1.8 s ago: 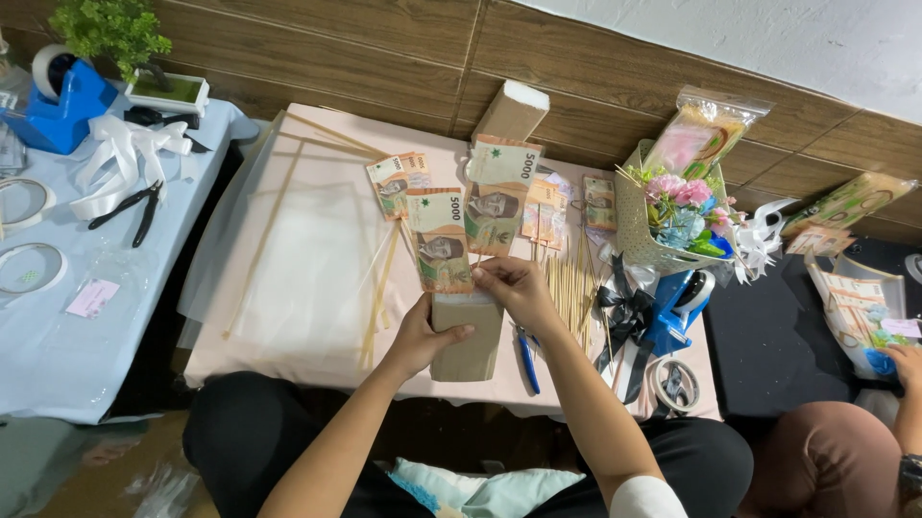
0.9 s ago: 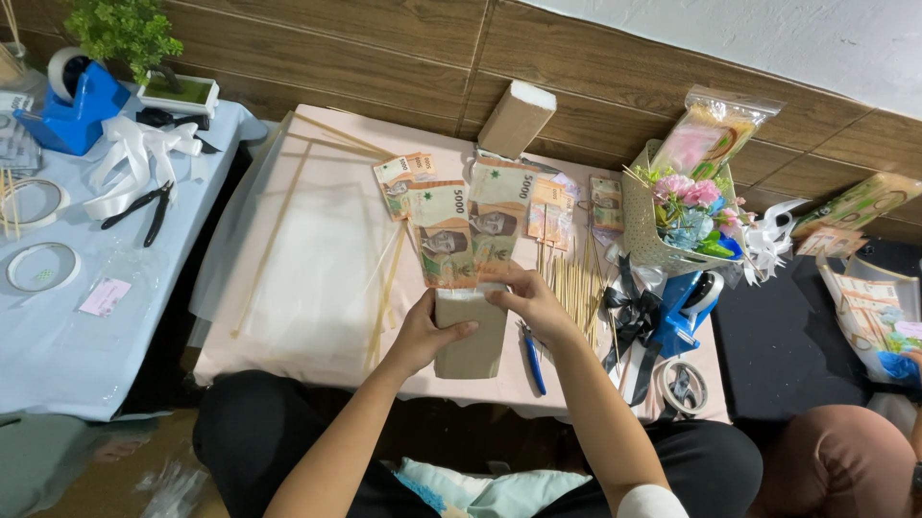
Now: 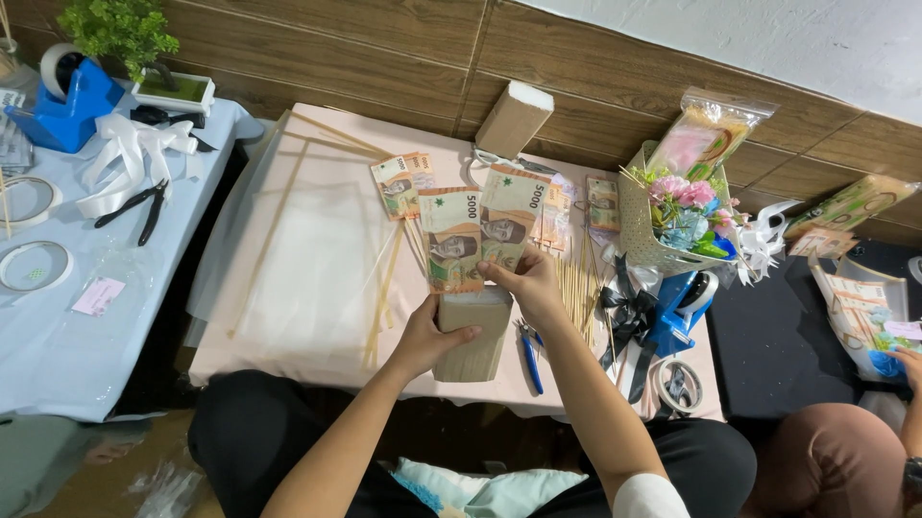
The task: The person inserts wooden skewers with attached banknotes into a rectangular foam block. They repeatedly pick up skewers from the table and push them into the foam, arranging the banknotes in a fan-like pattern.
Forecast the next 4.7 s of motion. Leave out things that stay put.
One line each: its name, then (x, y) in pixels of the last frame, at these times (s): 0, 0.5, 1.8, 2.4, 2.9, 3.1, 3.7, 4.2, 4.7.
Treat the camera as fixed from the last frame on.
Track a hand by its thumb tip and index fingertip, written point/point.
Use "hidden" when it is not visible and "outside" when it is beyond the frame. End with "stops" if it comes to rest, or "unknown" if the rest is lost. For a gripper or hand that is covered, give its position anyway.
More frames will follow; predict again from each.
5000 banknote on a skewer: (452, 240) (453, 241) (454, 242) (454, 241) (446, 244) (430, 251) (426, 263) stops
5000 banknote on a skewer: (509, 220) (510, 221) (506, 240) (506, 239) (493, 244) (479, 247) (478, 255) stops
left hand: (481, 338)/(462, 298) (483, 336)/(463, 298) (485, 334)/(464, 299) (486, 337)/(465, 301) (445, 284)/(417, 259) (444, 275)/(432, 257) (440, 284)/(435, 272) (454, 297)/(442, 274) (452, 290)/(430, 269)
right hand: (472, 267)/(485, 254) (491, 246)/(498, 250) (464, 283)/(482, 257) (465, 276)/(475, 264) (459, 278)/(467, 273) (447, 282)/(455, 276) (451, 296)/(453, 285) (459, 299)/(453, 287) (465, 302)/(465, 286)

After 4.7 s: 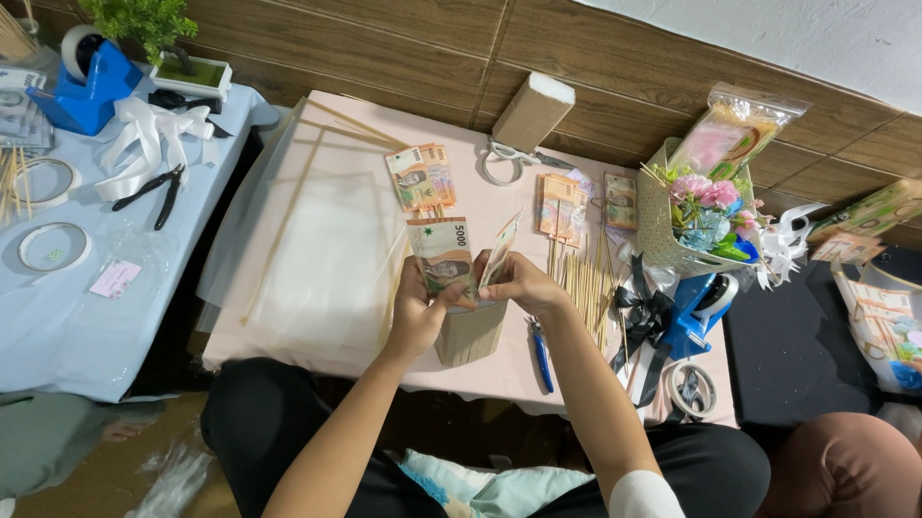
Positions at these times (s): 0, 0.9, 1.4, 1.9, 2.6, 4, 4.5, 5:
5000 banknote on a skewer: (442, 260) (448, 255) (443, 254) (449, 258) (451, 255) (450, 229) (442, 221) (445, 223)
5000 banknote on a skewer: (498, 252) (501, 260) (497, 257) (501, 256) (503, 256) (495, 231) (485, 222) (489, 224)
left hand: (467, 286)/(445, 263) (469, 292)/(431, 257) (459, 291)/(431, 262) (475, 284)/(471, 292) (478, 310)/(451, 266) (479, 321)/(464, 298) (478, 312)/(458, 290) (476, 315)/(461, 290)
right hand: (479, 297)/(479, 281) (478, 305)/(475, 281) (470, 295)/(473, 277) (470, 288)/(477, 282) (476, 267)/(481, 268) (520, 252)/(508, 249) (547, 270)/(554, 268) (555, 266)/(558, 267)

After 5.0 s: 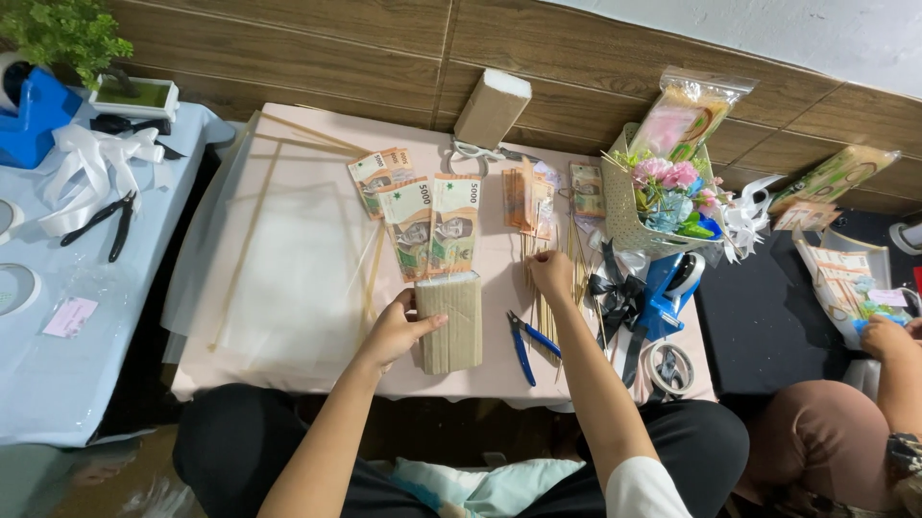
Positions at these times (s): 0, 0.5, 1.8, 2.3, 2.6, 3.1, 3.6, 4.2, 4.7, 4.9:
5000 banknote on a skewer: (454, 224) (463, 228) (468, 231) stops
5000 banknote on a skewer: (530, 199) (569, 140) (544, 142) (548, 142) (545, 140) (548, 143) (549, 147) (551, 147) (540, 152) (529, 153)
right hand: (527, 259)/(531, 261) (509, 244)/(511, 231) (495, 252)/(495, 241) (493, 256)/(496, 240) (490, 256)/(495, 239) (492, 256)/(495, 239) (491, 259)/(496, 248) (488, 259)/(493, 250) (483, 268)/(486, 258) (482, 273)/(484, 267)

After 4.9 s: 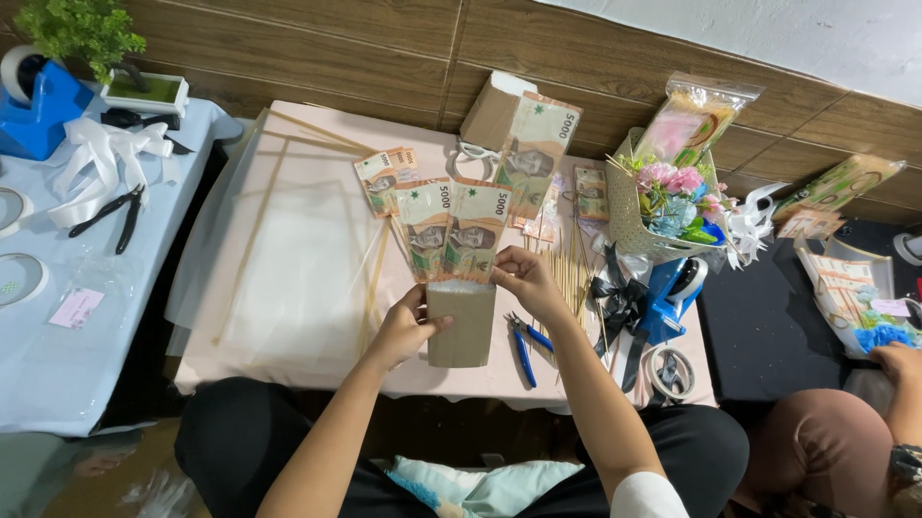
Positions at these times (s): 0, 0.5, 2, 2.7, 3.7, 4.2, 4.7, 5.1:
cardboard-wrapped foam block: (460, 325) (462, 331) (464, 324) (470, 327) (477, 335) (481, 356) (529, 369) (532, 369)
5000 banknote on a skewer: (424, 230) (429, 230) (471, 239) (485, 239) (496, 244) (515, 263) (563, 269) (564, 271)
5000 banknote on a skewer: (475, 233) (475, 233) (434, 245) (451, 241) (459, 245) (477, 255) (527, 260) (527, 262)
5000 banknote on a skewer: (534, 155) (526, 168) (381, 204) (405, 197) (417, 199) (438, 201) (495, 206) (490, 217)
left hand: (456, 322)/(443, 295) (456, 324)/(448, 296) (421, 273)/(413, 271) (435, 280)/(431, 278) (445, 271)/(442, 272) (459, 278)/(455, 275) (513, 282)/(505, 279) (512, 290)/(505, 290)
right hand: (485, 273)/(488, 267) (481, 282)/(485, 282) (429, 346)/(482, 308) (438, 352)/(488, 317) (443, 360)/(504, 335) (462, 368)/(505, 310) (536, 359)/(535, 322) (537, 356)/(533, 335)

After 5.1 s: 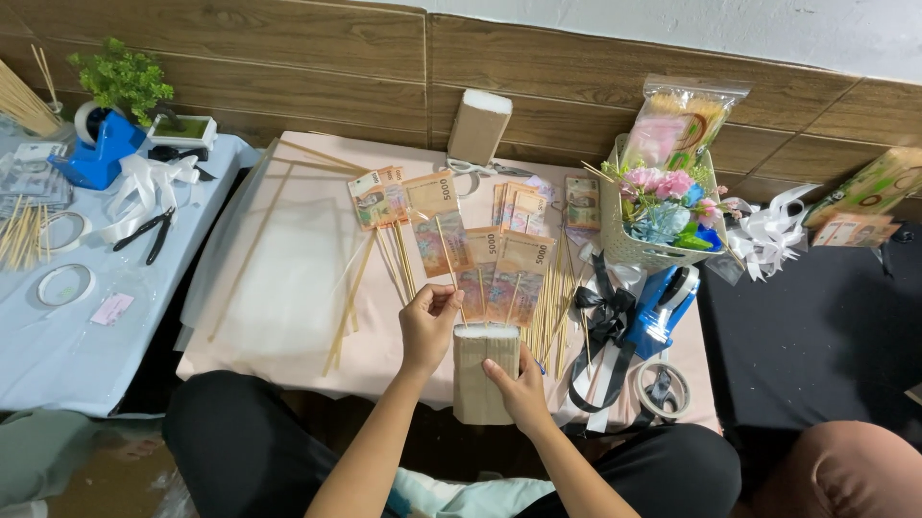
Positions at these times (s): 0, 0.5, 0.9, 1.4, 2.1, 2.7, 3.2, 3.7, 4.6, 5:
5000 banknote on a skewer: (483, 268) (493, 262) (498, 259) (480, 266) (479, 270) (478, 271) (475, 271) (467, 273) stops
5000 banknote on a skewer: (438, 223) (455, 240) (461, 238) (440, 246) (435, 259) (443, 277) (441, 280) (437, 289) stops
left hand: (459, 293)/(456, 294) (472, 307)/(468, 312) (433, 278)/(420, 265) (451, 260)/(447, 268) (451, 274)/(450, 273) (457, 293)/(455, 292) (441, 280)/(442, 270) (437, 278)/(438, 274) (433, 281)/(412, 269) (431, 276)/(399, 271)

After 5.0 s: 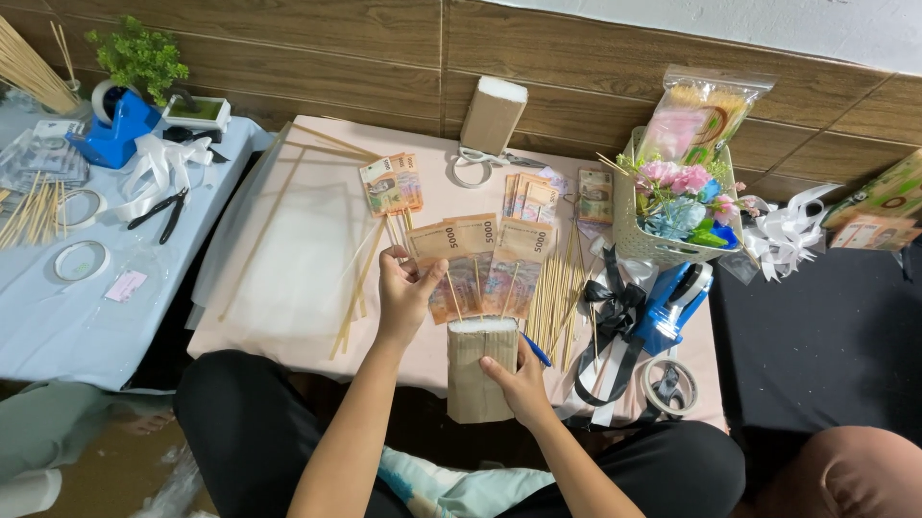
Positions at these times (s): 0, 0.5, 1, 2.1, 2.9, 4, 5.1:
cardboard-wrapped foam block: (481, 371) (483, 371) (483, 371) (497, 354) (504, 346) (502, 349) (494, 351)
5000 banknote on a skewer: (519, 268) (518, 266) (514, 265) (470, 252) (487, 241) (476, 244) (476, 281)
5000 banknote on a skewer: (474, 260) (476, 260) (478, 260) (516, 256) (528, 256) (521, 262) (511, 191)
5000 banknote on a skewer: (442, 272) (443, 268) (445, 266) (552, 261) (565, 269) (559, 271) (541, 277)
left hand: (441, 263)/(409, 257) (443, 261)/(414, 253) (460, 283)/(458, 284) (498, 318)/(454, 286) (506, 304)/(486, 283) (507, 305)/(495, 308) (508, 241)/(489, 260)
right hand: (483, 358)/(489, 332) (485, 356)/(490, 331) (489, 357)/(489, 335) (486, 351)/(514, 312) (492, 344)/(526, 316) (489, 348)/(522, 322) (483, 355)/(513, 326)

